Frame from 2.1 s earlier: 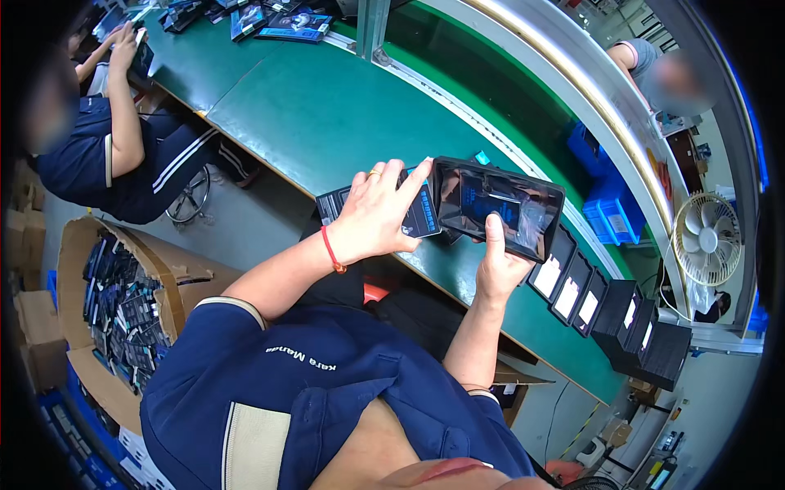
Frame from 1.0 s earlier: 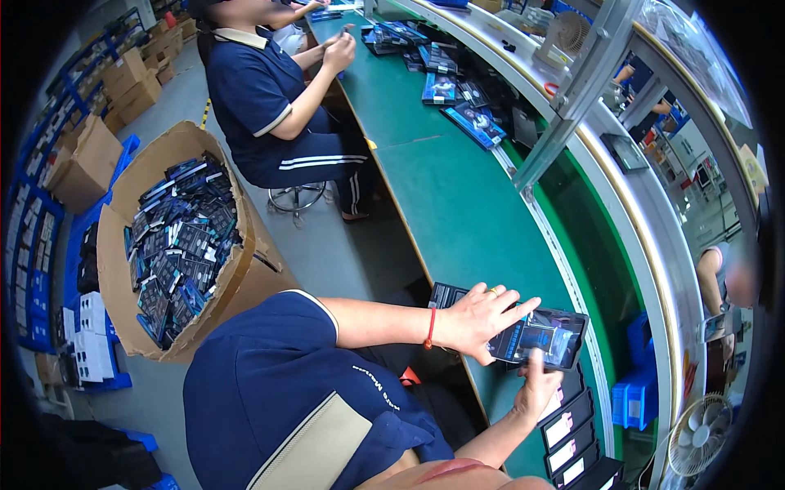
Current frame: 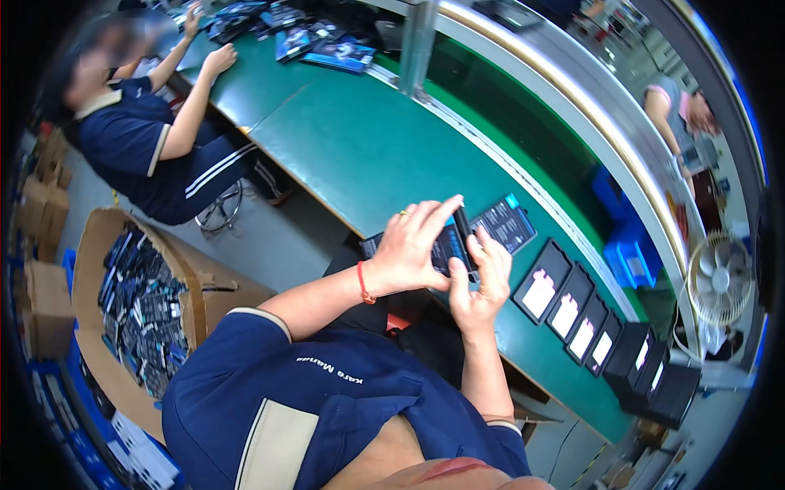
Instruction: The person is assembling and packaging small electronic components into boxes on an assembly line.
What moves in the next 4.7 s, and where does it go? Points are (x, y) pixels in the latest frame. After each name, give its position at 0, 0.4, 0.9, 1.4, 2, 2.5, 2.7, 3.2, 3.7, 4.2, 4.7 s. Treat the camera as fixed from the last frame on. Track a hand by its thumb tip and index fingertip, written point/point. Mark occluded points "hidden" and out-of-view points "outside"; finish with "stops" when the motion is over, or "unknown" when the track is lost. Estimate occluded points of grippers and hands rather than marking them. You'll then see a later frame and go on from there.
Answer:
black and blue retail box: (423, 251) (426, 252) (436, 248) (444, 247) (431, 261) (454, 265) (469, 256) (504, 242) (404, 124) (317, 93) (324, 100)
black and blue retail box: (500, 228) (500, 228) (500, 228) (500, 228) (500, 228) (500, 228) (500, 228) (497, 219) (403, 118) (314, 89) (317, 95)
black plastic tray with card: (542, 282) (542, 282) (542, 282) (542, 282) (542, 282) (542, 282) (542, 282) (542, 282) (542, 282) (521, 263) (349, 136)
black plastic tray with card: (569, 303) (569, 303) (569, 303) (569, 303) (569, 303) (569, 303) (569, 303) (569, 303) (569, 303) (558, 292) (397, 157)
black plastic tray with card: (586, 328) (586, 328) (586, 328) (586, 328) (586, 328) (586, 328) (586, 328) (586, 328) (586, 328) (580, 321) (452, 204)
black plastic tray with card: (604, 344) (604, 344) (604, 344) (604, 344) (604, 344) (604, 344) (604, 344) (604, 344) (604, 344) (595, 338) (500, 228)
left hand: (450, 273)/(456, 197) (435, 273)/(450, 210) (434, 272)/(439, 213) (445, 275)/(447, 208) (447, 289)/(470, 222) (440, 299)/(459, 221) (450, 288)/(465, 212) (475, 244)/(457, 207) (368, 146)/(381, 107) (323, 122)/(321, 93) (382, 179)/(382, 150)
right hand: (456, 261)/(472, 238) (448, 261)/(453, 247) (440, 267)/(451, 242) (451, 267)/(465, 233) (460, 260)/(465, 250) (488, 260)/(486, 262) (487, 272)/(496, 246) (497, 253)/(529, 247) (522, 270)/(549, 257) (568, 327)/(593, 324) (485, 246)/(530, 235)

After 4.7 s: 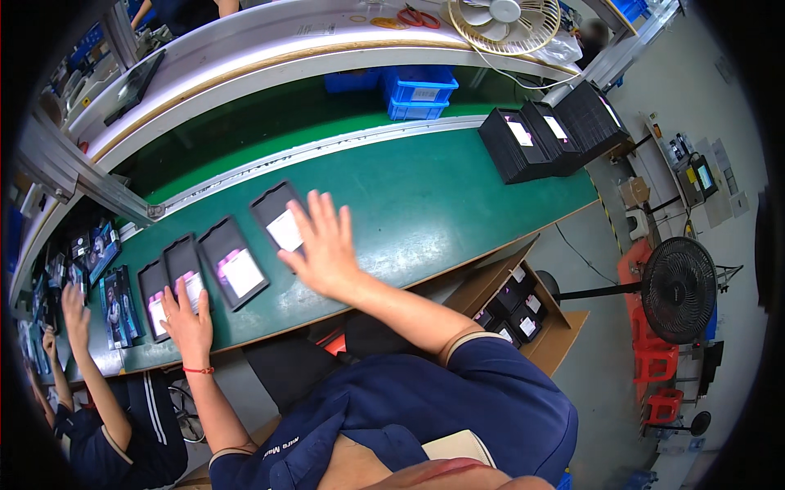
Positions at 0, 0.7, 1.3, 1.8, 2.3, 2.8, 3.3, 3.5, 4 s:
black plastic tray with card: (186, 274) (172, 290) stops
black plastic tray with card: (233, 262) (208, 277) stops
black plastic tray with card: (283, 223) (252, 241) stops
black plastic tray with card: hidden hidden (507, 140) (472, 151) (385, 207) (377, 202) (351, 210) (332, 223) (327, 237)
black plastic tray with card: hidden hidden (508, 137) (472, 149) (386, 205) (378, 198) (387, 194) (391, 202) (390, 204)
black plastic tray with card: (519, 137) (504, 135) (511, 134) (472, 146) (385, 203) (422, 186) (435, 186) stops
left hand: (200, 295)/(180, 279) (428, 233)/(421, 192) (494, 224)/(490, 184) (430, 166)/(431, 165) (372, 195)/(372, 204) (360, 194)/(365, 202) (326, 202)/(335, 212) (306, 216)/(311, 228) (470, 229)/(461, 187)
right hand: (293, 246)/(307, 197) (497, 148)/(511, 153) (507, 149)/(521, 158) (455, 171)/(472, 177) (379, 206)/(398, 221) (413, 195)/(441, 203) (369, 187)/(386, 202) (369, 205)/(389, 210) (487, 177)/(500, 181)

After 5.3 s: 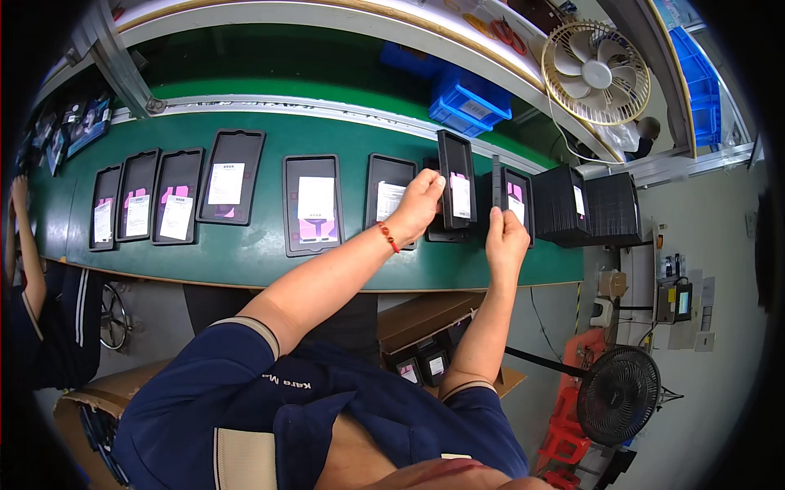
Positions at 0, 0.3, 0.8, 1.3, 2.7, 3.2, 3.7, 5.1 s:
black plastic tray with card: (497, 191) (492, 203) (444, 194) stops
black plastic tray with card: (456, 180) (424, 179) (422, 193) (493, 195) (472, 198) stops
left hand: (442, 179)/(447, 185) (401, 171)/(410, 177) (398, 195)/(402, 200) (296, 251)/(273, 194) (139, 191)/(116, 188) (138, 190)/(118, 188) (137, 194)/(121, 192) unknown
right hand: (494, 206)/(496, 227) (478, 208)/(483, 220) (401, 230)/(440, 187) (487, 210)/(494, 196) (494, 216)/(504, 214) (490, 216)/(501, 216) (489, 218)/(502, 218) (487, 224)/(503, 222)

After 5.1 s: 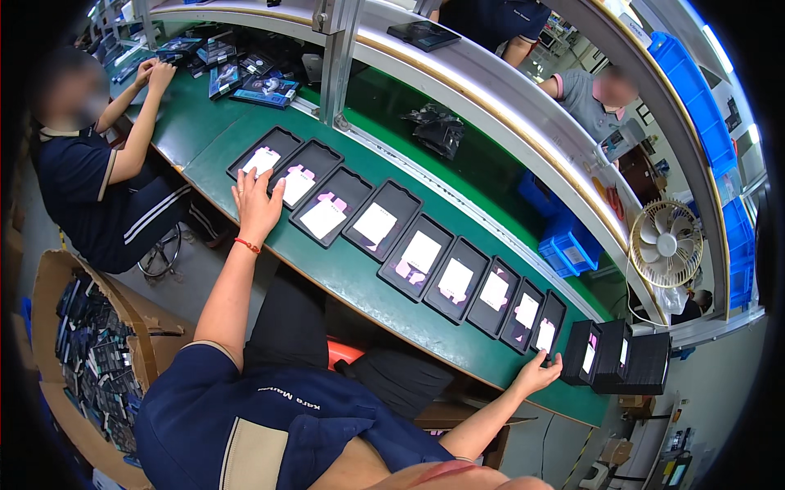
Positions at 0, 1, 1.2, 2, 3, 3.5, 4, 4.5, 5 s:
component in silver antistatic bag: (433, 126) (433, 126) (426, 125) (291, 140) (267, 154) (263, 147) stops
component in silver antistatic bag: (442, 135) (442, 135) (444, 135) (388, 139) (294, 166) (303, 157) stops
component in silver antistatic bag: hidden hidden hidden (430, 123) (430, 123) (423, 148) (385, 210) stops
component in silver antistatic bag: hidden hidden hidden hidden hidden (433, 122) (436, 137) (343, 183) (334, 191)
right hand: (545, 352)/(557, 354) (438, 164)/(453, 140) (431, 150)/(445, 131) (408, 169)/(399, 154) (329, 161)/(337, 157) (422, 187)/(423, 177) (346, 259)/(374, 237) (425, 185)/(438, 165) (429, 154)/(434, 136)

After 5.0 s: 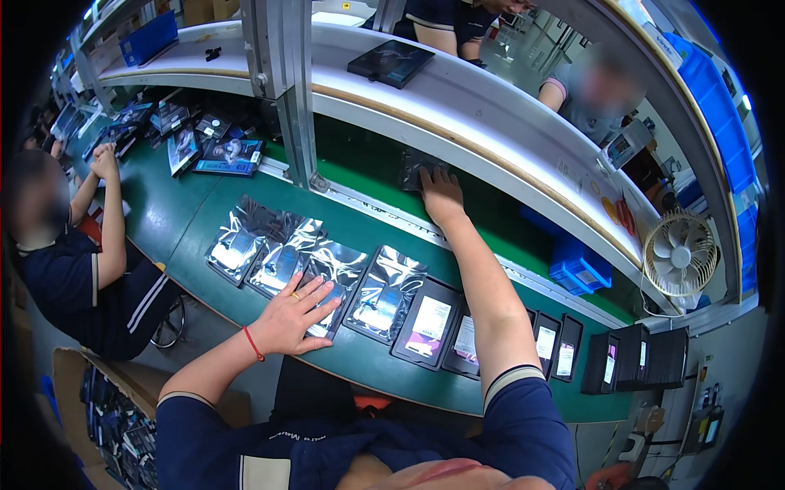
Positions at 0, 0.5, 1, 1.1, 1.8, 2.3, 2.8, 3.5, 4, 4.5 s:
black plastic tray with card: (512, 339) (512, 339) (512, 339) (512, 339) (512, 339) (512, 339) (512, 339) (511, 351) (489, 340) (484, 339)
component in silver antistatic bag: (423, 171) (439, 283) (428, 322) (433, 323) (424, 315) stops
component in silver antistatic bag: hidden (426, 170) (425, 176) (426, 179) (478, 319) (455, 315) (446, 313) stops
component in silver antistatic bag: hidden hidden hidden hidden (426, 175) (421, 173) (494, 257) (512, 341) (489, 327) (477, 317)
component in silver antistatic bag: hidden hidden hidden hidden hidden hidden (425, 173) (412, 172) (396, 162) (400, 162)
left hand: (329, 343)/(337, 301) (359, 290)/(370, 248) (433, 200)/(435, 169) (431, 201)/(433, 177) (474, 371)/(478, 341) (462, 373)/(469, 349) (466, 372)/(479, 337) (416, 157)/(394, 143) (409, 140)/(403, 116) (418, 141)/(415, 131)
right hand: (422, 190)/(424, 168) (457, 301)/(455, 276) (399, 363)/(421, 337) (396, 365)/(420, 339) (525, 301)/(524, 299) (408, 184)/(422, 153) (503, 274)/(492, 252) (462, 380)/(504, 346) (446, 366)/(484, 330) (448, 366)/(487, 331)

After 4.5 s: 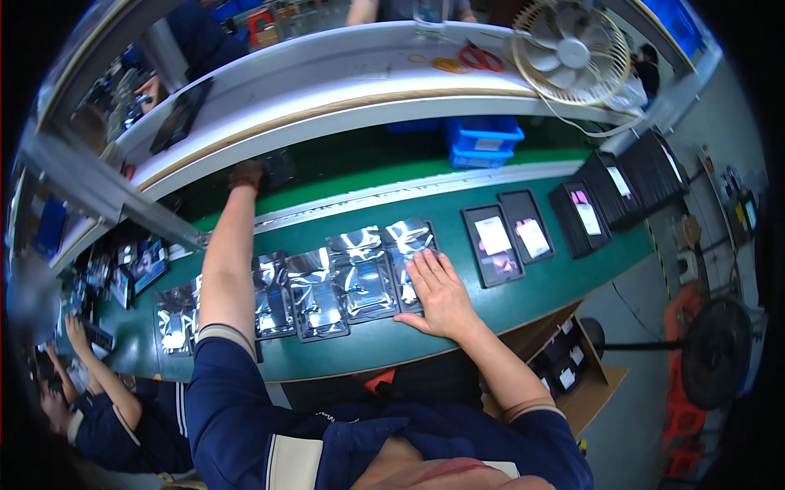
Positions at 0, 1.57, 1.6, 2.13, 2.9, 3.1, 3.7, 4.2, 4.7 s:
black plastic tray with card: (492, 245) (454, 253) (449, 252) hidden hidden hidden (457, 214) (440, 253) (436, 251)
component in silver antistatic bag: (270, 169) (445, 245) (439, 246) hidden hidden hidden (449, 219) (431, 255) (435, 248)
bunch of black and blue retail boxes: hidden hidden hidden outside outside outside outside (271, 353) (310, 313)
left hand: (270, 142)/(265, 134) (437, 302)/(429, 266) (439, 304)/(431, 269) (218, 432)/(207, 431) (283, 475)/(259, 475) (280, 478)/(270, 488) outside (324, 357)/(312, 341) (327, 348)/(357, 304)
right hand: (398, 319)/(415, 264) (449, 280)/(450, 255) (453, 274)/(455, 250) (462, 229)/(461, 211) (456, 230)/(459, 215) (462, 226)/(465, 213) (465, 227)/(469, 220) (442, 257)/(441, 247) (442, 257)/(447, 244)

